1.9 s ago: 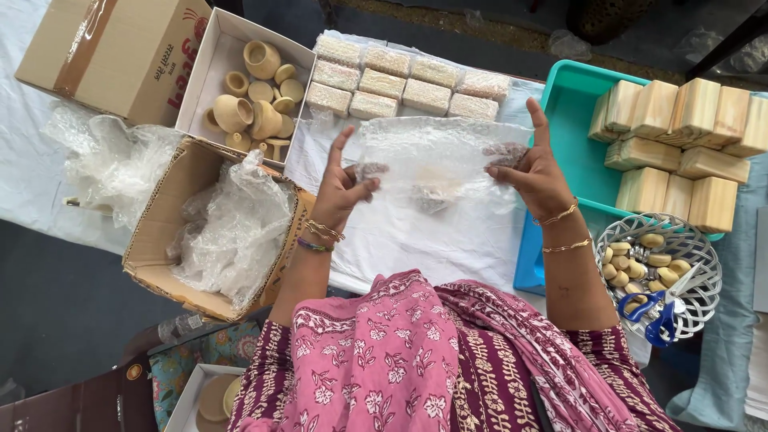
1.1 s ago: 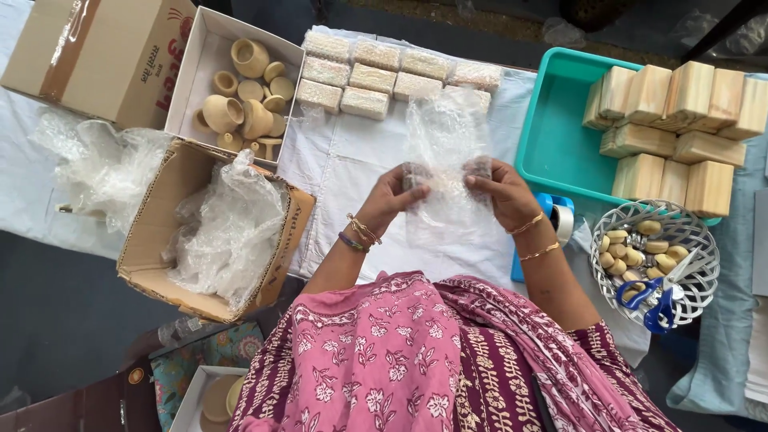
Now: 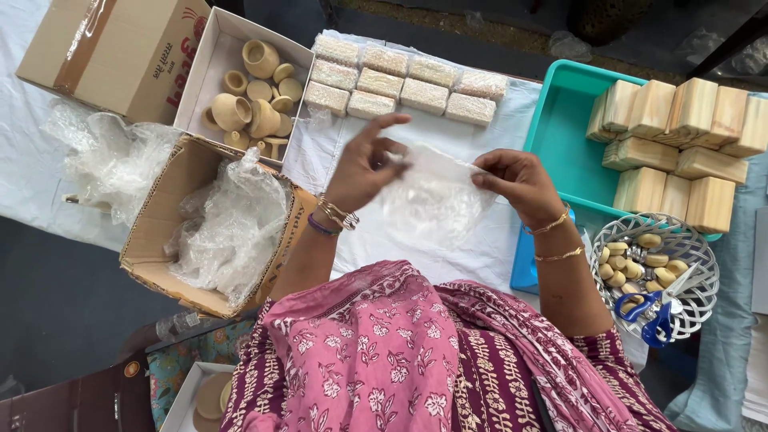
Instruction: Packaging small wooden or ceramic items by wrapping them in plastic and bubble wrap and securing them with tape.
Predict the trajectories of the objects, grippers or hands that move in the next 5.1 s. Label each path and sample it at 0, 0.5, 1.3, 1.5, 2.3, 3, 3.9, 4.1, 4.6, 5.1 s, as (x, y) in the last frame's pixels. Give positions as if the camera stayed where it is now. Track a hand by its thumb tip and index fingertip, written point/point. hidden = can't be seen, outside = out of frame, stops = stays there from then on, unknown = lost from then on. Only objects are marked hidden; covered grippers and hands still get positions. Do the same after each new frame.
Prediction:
clear bubble wrap sheet: (434, 196) (436, 156) (445, 190) (444, 187) (433, 184) (430, 203) (448, 209) (427, 199) (330, 215) (271, 224)
blue-handled scissors: (662, 299) (662, 299) (662, 299) (662, 299) (662, 299) (662, 299) (658, 288) (655, 283) (648, 317) (533, 299)
left hand: (411, 167)/(405, 118) (423, 170)/(425, 148) (413, 183)/(398, 146) (416, 187)/(412, 171) (383, 198)/(382, 153) (399, 208)/(406, 205) (454, 198)/(455, 185) (433, 185)/(420, 162) (331, 200)/(331, 181) (264, 215)/(257, 190)
right hand: (478, 181)/(479, 156) (473, 181)/(480, 173) (468, 179)/(468, 166) (471, 178)/(468, 163) (484, 188)/(479, 181) (485, 178)/(466, 189) (643, 289)/(662, 300) (626, 287)/(667, 289) (668, 302)/(691, 293) unknown

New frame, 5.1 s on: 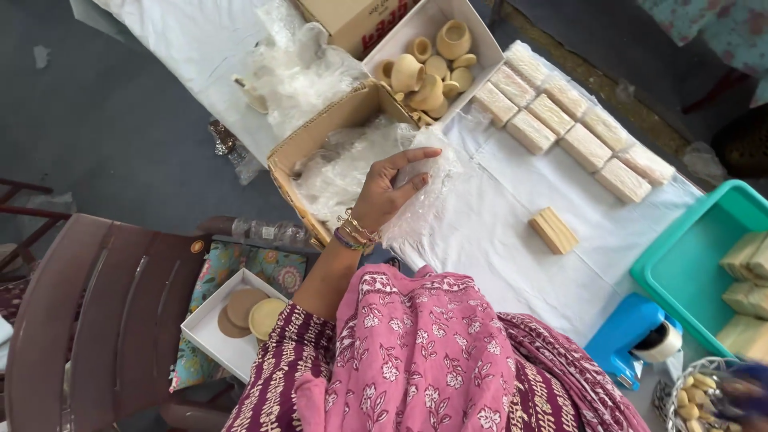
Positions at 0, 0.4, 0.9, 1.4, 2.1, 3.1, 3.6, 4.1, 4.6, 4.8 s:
clear bubble wrap sheet: (430, 192) (405, 186) (384, 183) (375, 196) (376, 181) (377, 200) (384, 214) (373, 210) (381, 211) (369, 191)
blue-handled scissors: (607, 389) (510, 298) (464, 225) (438, 212) (440, 211) (437, 206) (446, 210) (423, 205) (409, 190) (486, 199)
left hand: (429, 180)/(437, 156) (412, 179)/(418, 144) (390, 188)/(405, 150) (397, 204)/(412, 156) (385, 182)/(399, 142) (397, 188)/(406, 146) (407, 204)/(421, 191) (395, 199)/(414, 183) (395, 206)/(414, 164) (377, 162)/(374, 127)

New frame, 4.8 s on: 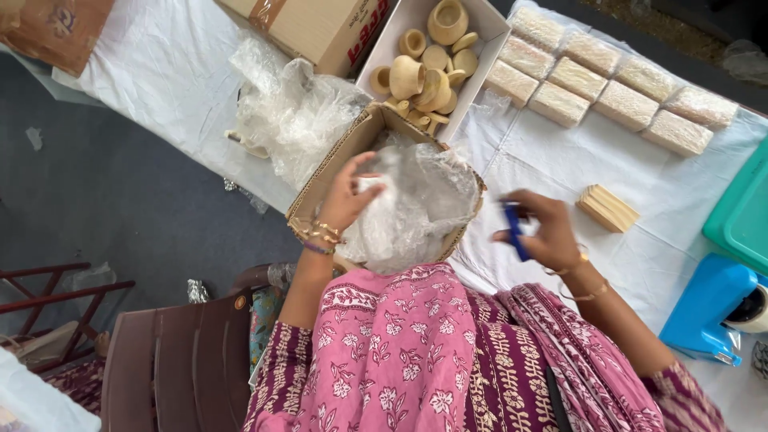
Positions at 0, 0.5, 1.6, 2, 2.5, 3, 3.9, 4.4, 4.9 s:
clear bubble wrap sheet: (384, 222) (509, 210) (630, 225) (604, 238) (567, 185) (492, 159) (424, 142) (450, 139) (428, 142)
blue-handled scissors: (512, 223) (547, 273) (575, 282) (575, 282) (575, 282) (554, 269) (588, 178) (667, 116) (506, 255)
left hand: (386, 192)/(375, 153) (490, 173)/(496, 138) (610, 195)/(594, 155) (588, 208)/(579, 159) (571, 211)/(572, 198) (497, 193)/(494, 176) (439, 175)/(428, 148) (463, 182)/(455, 151) (451, 168)/(431, 136)
right hand: (491, 242)/(502, 207) (561, 282)/(577, 261) (661, 232)/(657, 228) (653, 237)/(650, 227) (594, 250)/(596, 234) (549, 292)/(562, 265) (588, 180)/(595, 147) (636, 160)/(675, 95) (496, 294)/(489, 243)

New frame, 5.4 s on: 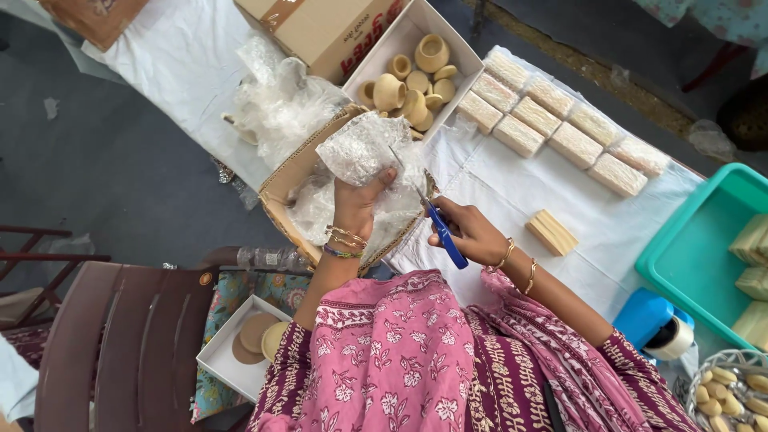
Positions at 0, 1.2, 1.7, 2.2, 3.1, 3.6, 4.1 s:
clear bubble wrap sheet: (370, 154) (376, 169) (375, 197) (383, 211) (433, 212) (561, 204) (585, 184)
blue-handled scissors: (431, 210) (421, 207) (405, 208) (404, 206) (421, 208) (431, 208) (431, 208)
left hand: (395, 174)/(377, 147) (395, 201)/(382, 168) (358, 184)/(349, 150) (370, 199)/(369, 193) (430, 199)/(431, 190) (531, 200)/(527, 182) (568, 219)/(569, 189)
right hand: (429, 242)/(429, 217) (411, 236)/(427, 201) (407, 236)/(421, 206) (406, 239)/(413, 185) (447, 206)/(435, 196) (566, 248)/(569, 236) (602, 367)/(605, 367)

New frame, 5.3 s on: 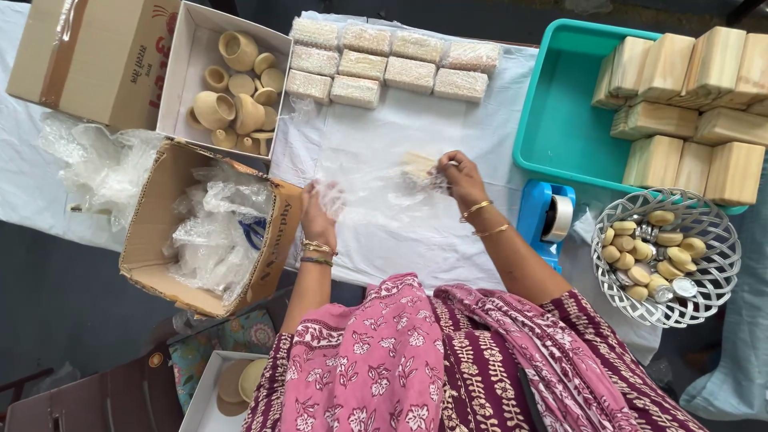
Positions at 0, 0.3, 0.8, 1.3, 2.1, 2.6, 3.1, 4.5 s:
clear bubble wrap sheet: (378, 190) (374, 188) (380, 191) (415, 203) (421, 172) (418, 178) (413, 170) (414, 172)
small ridged wooden block: (422, 168) (420, 171) (433, 170) (459, 175) (427, 179) (418, 203) stops
left hand: (322, 187)/(321, 178) (371, 197)/(371, 183) (413, 221)/(397, 180) (413, 194)/(404, 179) (437, 193)/(438, 160) (398, 169)/(391, 145) (412, 214)/(413, 186) (408, 206)/(406, 193)
right hand: (441, 161)/(441, 162) (433, 169)/(432, 160) (438, 191)/(446, 160) (460, 198)/(476, 165) (417, 207)/(426, 174) (430, 223)/(428, 186) (435, 234)/(435, 193) (427, 200)/(430, 193)

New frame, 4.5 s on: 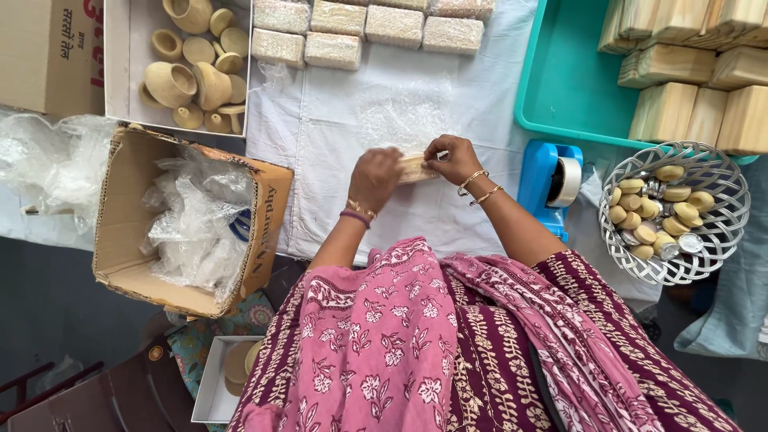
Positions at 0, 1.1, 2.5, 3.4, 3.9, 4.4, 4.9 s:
left hand: (404, 175)/(401, 160) (409, 184)/(409, 172) (406, 171)/(401, 167) (398, 169)/(400, 166) (400, 166)/(400, 160) (401, 162)/(398, 156) (418, 177)/(421, 158)
right hand: (424, 165)/(427, 158) (433, 178)/(430, 147) (435, 191)/(423, 144) (433, 178)/(425, 154) (429, 161)/(442, 155) (428, 154)/(440, 153) (440, 144)/(445, 134)

